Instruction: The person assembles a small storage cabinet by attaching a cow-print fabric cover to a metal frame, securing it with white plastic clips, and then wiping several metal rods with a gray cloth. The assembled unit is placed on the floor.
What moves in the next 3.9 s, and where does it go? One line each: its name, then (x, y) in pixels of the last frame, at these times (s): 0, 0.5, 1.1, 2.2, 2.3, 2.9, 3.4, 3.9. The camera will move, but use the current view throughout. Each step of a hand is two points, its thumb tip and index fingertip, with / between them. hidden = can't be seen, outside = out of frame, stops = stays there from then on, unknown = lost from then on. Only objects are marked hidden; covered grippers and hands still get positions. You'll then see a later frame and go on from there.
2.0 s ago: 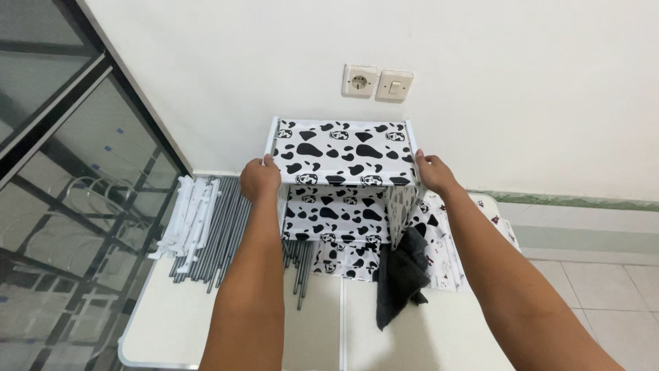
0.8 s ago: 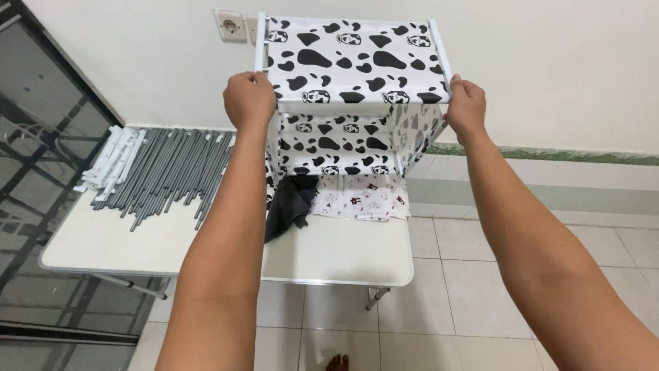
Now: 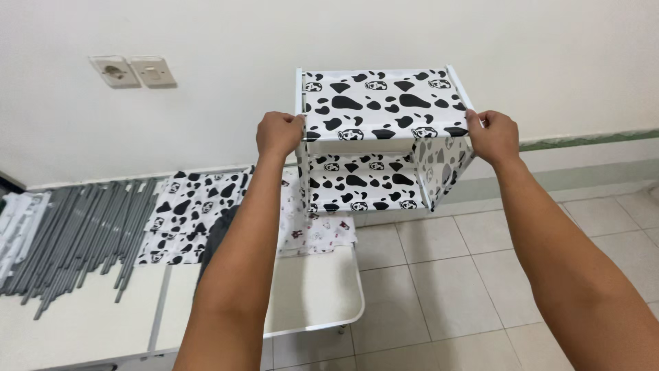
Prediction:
cow-print fabric shelf unit: (379, 130) (451, 176) (447, 234) (434, 209) (436, 208) (430, 207) stops
left hand: (301, 117)/(299, 127) (394, 163)/(386, 172) (405, 240)/(396, 239) (389, 208)/(382, 208) stops
right hand: (468, 111)/(475, 123) (538, 165)/(539, 170) (511, 232)/(513, 232) (497, 203)/(501, 205) (496, 204)/(501, 206) (490, 201)/(495, 203) stops

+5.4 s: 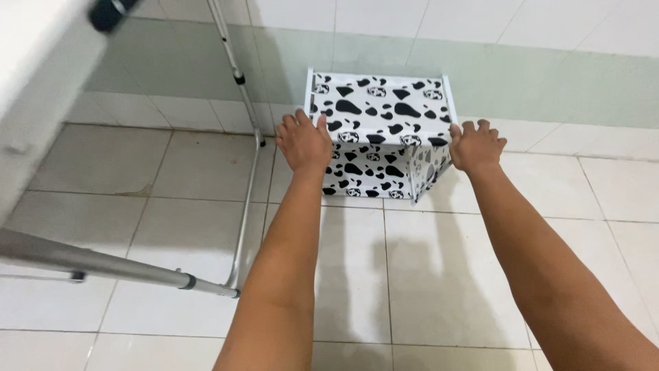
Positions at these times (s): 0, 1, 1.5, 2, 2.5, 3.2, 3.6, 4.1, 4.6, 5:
small bunch of gray metal rods: hidden hidden hidden hidden hidden (2, 91) (28, 99) (22, 87) (61, 87) (85, 101)
left hand: (322, 121)/(301, 118) (243, 150)/(214, 115) (22, 145)/outside outside outside outside outside (0, 117)/(11, 129) (50, 140)/(65, 142) (63, 137)/(73, 137)
right hand: (455, 130)/(467, 128) (311, 117)/(300, 55) (112, 159)/(117, 99) (93, 132)/(102, 96) (25, 111)/(54, 96) outside/(21, 127) (2, 133)/(32, 141) outside/(5, 112) (30, 94)/(44, 98) (69, 118)/(78, 121)

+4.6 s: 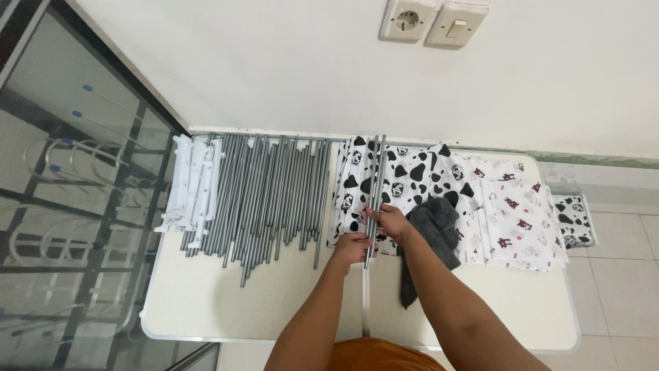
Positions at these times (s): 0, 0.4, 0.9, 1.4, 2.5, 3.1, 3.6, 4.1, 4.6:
small bunch of gray metal rods: (375, 201) (375, 206) (378, 198) (380, 198) (376, 182) (373, 185) stops
gray metal rod: hidden hidden hidden hidden (358, 230) (292, 196) (286, 189) stops
gray metal rod: hidden hidden hidden hidden hidden hidden (320, 192) (329, 184) (369, 179)
left hand: (371, 241)/(373, 240) (370, 235)/(369, 234) (363, 243)/(358, 245) (363, 236)/(360, 235) (305, 293)/(301, 289) (284, 258)/(281, 258) (293, 229)/(285, 230) (313, 217)/(311, 222) (348, 210)/(345, 209)
right hand: (369, 211)/(366, 210) (371, 221)/(366, 220) (378, 211)/(378, 207) (386, 223)/(392, 223) (367, 202)/(374, 198) (351, 215)/(363, 198) (314, 224)/(325, 223) (321, 224)/(329, 224) (369, 218)/(375, 216)

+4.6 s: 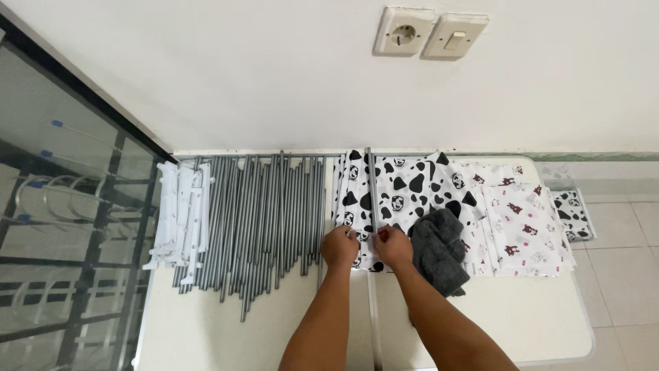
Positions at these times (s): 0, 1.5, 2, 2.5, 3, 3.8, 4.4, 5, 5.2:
dark gray cloth: (440, 250) (440, 250) (440, 250) (440, 250) (440, 250) (440, 250) (435, 251) (424, 240) (423, 227)
white cartoon-print fabric sheets: (517, 221) (517, 221) (516, 217) (511, 218) (487, 216) (502, 215) stops
small bunch of gray metal rods: (374, 206) (394, 194) (402, 192) (409, 192) (415, 195) (420, 202) (412, 204) (411, 199) (411, 199)
gray metal rod: (372, 194) (385, 192) (386, 190) (388, 192) (388, 194) (387, 197) (383, 199) (387, 195) (390, 189)
left hand: (352, 229)/(349, 228) (392, 232)/(386, 235) (393, 231)/(388, 237) (399, 227)/(388, 237) (393, 232)/(386, 235) (386, 236)/(379, 234) (379, 235)/(373, 236) (377, 226)/(358, 221) (378, 214)/(375, 222)
right hand: (375, 235)/(380, 233) (488, 233)/(504, 230) (482, 246)/(489, 236) (518, 235)/(559, 233) (488, 247)/(528, 231) (446, 246)/(454, 244) (418, 240)/(428, 234) (446, 220)/(445, 213) (452, 198)/(436, 197)

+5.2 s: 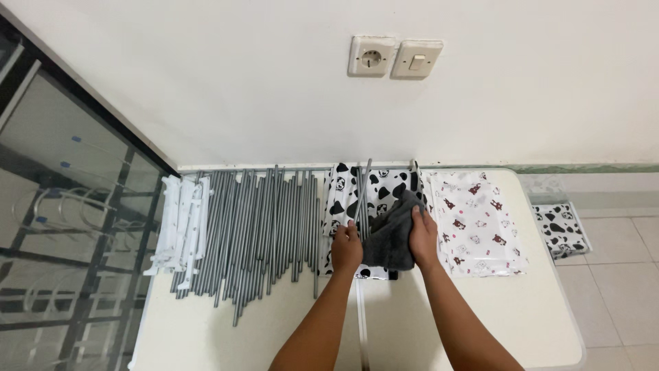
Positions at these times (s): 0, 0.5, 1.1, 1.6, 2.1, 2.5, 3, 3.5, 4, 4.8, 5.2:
dark gray cloth: (392, 235) (371, 183) (374, 187) (367, 205) (363, 204) (351, 222) (385, 218) (383, 238) (393, 238) (412, 254) (401, 263)
gray metal rod: (364, 201) (359, 199) (382, 201) (379, 196) (377, 208) (369, 209) (398, 221) (400, 218) (392, 196) (391, 198) (381, 199)
left hand: (352, 224)/(351, 233) (355, 229)/(361, 246) (368, 223)/(363, 239) (368, 222)/(364, 231) (360, 232)/(360, 250) (361, 236)/(365, 255) (380, 257)/(384, 279) (388, 262)/(394, 272) (379, 187)/(379, 189) (392, 190)/(399, 199) (383, 185)/(387, 191)
right hand: (416, 207)/(403, 207) (407, 157)/(395, 155) (406, 154)/(387, 162) (384, 179)/(377, 190) (388, 171)/(388, 182) (374, 194)/(369, 202) (407, 182)/(400, 186) (402, 203)/(393, 209) (400, 195)/(388, 203) (404, 210)/(390, 218) (397, 217)/(385, 229)

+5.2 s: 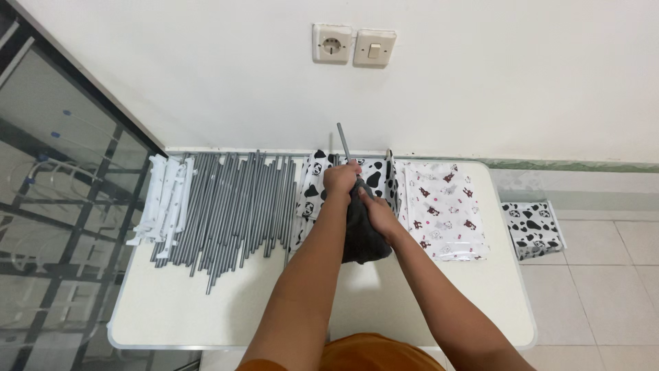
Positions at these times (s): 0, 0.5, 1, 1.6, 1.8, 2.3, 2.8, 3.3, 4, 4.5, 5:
dark gray cloth: (364, 230) (366, 217) (359, 182) (366, 176) (368, 180) (369, 178) (371, 184) (363, 187) (363, 192) (357, 206) (348, 216)
gray metal rod: (352, 173) (330, 166) (357, 185) (360, 187) (363, 190) (367, 178) (369, 172) (365, 176) (367, 175) (356, 168) (338, 167)
left hand: (356, 163)/(360, 169) (326, 156)/(335, 160) (357, 192)/(361, 178) (361, 193)/(365, 180) (362, 190)/(367, 181) (361, 176)/(365, 172) (364, 188)/(373, 192) (364, 187)/(369, 196) (364, 194)/(369, 194) (326, 148)/(330, 158) (335, 151)/(338, 155)
right hand: (363, 188)/(353, 201) (380, 180)/(367, 192) (372, 145)/(368, 154) (376, 146)/(374, 162) (381, 152)/(371, 166) (378, 145)/(372, 161) (381, 143)/(382, 159) (370, 156)/(375, 170) (374, 157)/(372, 173) (364, 165)/(356, 176) (347, 174)/(338, 188)

